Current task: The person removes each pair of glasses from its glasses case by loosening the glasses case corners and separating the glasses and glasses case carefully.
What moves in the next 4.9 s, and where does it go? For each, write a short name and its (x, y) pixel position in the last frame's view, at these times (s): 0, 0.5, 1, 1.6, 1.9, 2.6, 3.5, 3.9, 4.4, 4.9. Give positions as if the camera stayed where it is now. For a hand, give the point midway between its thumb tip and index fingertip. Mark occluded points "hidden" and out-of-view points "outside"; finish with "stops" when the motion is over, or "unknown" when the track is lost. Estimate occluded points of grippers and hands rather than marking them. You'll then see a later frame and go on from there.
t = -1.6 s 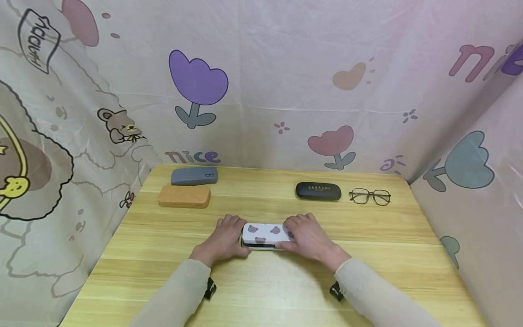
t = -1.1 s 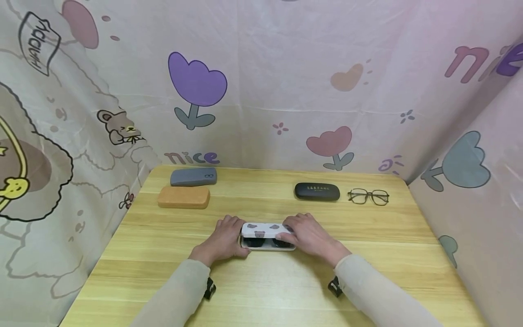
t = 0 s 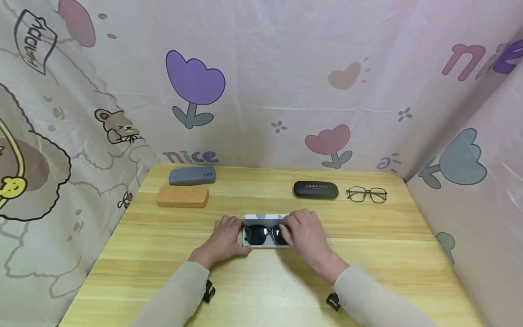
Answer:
black sunglasses: (269, 235) (269, 235) (269, 235) (269, 235) (269, 234) (273, 234) (291, 236) (311, 230) (342, 221) (365, 217)
right hand: (278, 225) (267, 234) (267, 233) (269, 235) (269, 235) (272, 236) (290, 238) (311, 232) (341, 223) (369, 217)

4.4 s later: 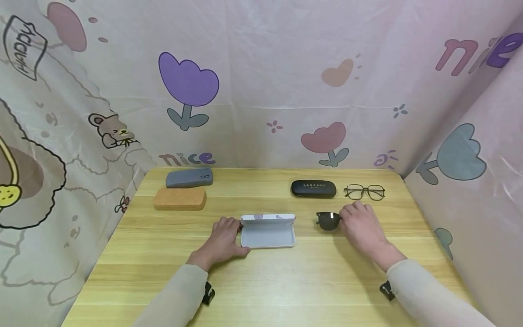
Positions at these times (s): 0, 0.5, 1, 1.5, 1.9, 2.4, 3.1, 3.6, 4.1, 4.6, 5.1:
black sunglasses: (339, 220) (362, 215) (372, 209) stops
right hand: (339, 222) (366, 215) (375, 209) (375, 208) (372, 206) (333, 199) (284, 218) (283, 223) stops

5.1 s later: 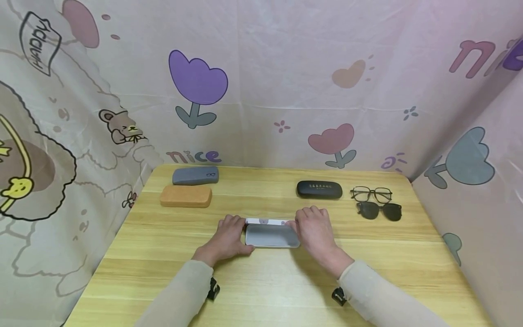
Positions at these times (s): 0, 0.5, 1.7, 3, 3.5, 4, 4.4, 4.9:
white bear-print glasses case: (272, 233) (272, 234) (272, 234) (273, 235) (278, 231) (296, 222) (304, 217) (315, 213)
left hand: (245, 239) (245, 240) (246, 239) (246, 244) (254, 248) (272, 236) (282, 229) (292, 224)
right hand: (288, 226) (288, 229) (288, 232) (280, 249) (286, 244) (303, 232) (312, 226) (321, 221)

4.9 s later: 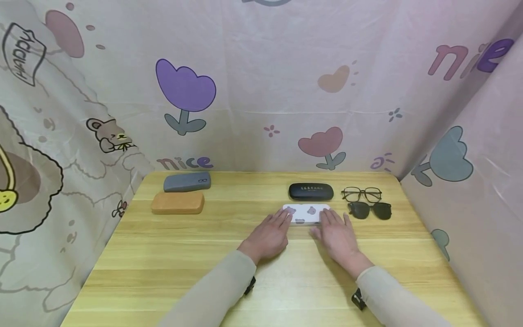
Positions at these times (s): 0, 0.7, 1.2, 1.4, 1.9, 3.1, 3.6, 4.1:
orange glasses case: (177, 203) (177, 203) (177, 203) (177, 203) (177, 203) (177, 203) (188, 207) (205, 212)
right hand: (313, 222) (312, 221) (304, 223) (304, 223) (304, 224) (301, 224) (286, 223) (261, 229)

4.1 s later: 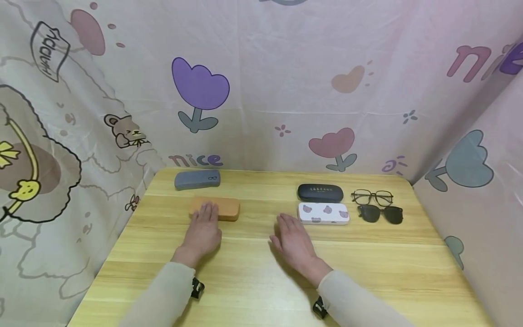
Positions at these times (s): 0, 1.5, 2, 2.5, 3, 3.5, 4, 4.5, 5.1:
orange glasses case: (215, 209) (255, 238) (256, 239) stops
left hand: (209, 218) (231, 239) (234, 241) stops
right hand: (270, 228) (263, 242) (264, 243) (267, 243) (268, 246) (267, 244) (267, 240) (268, 239) (270, 228)

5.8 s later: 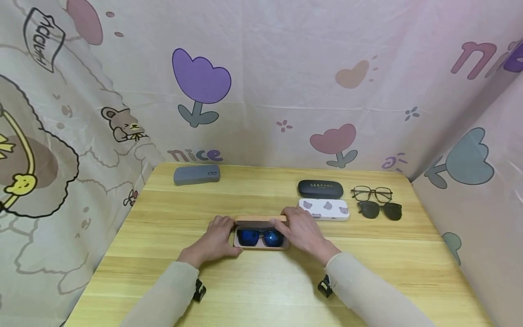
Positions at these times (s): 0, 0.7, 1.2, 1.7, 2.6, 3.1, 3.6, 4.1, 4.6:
blue-lens sunglasses: (261, 237) (261, 237) (261, 237) (261, 237) (260, 237) (260, 237) (268, 239) (297, 240) (331, 231)
right hand: (272, 221) (272, 220) (270, 228) (259, 235) (260, 237) (258, 238) (267, 243) (297, 244) (331, 236)

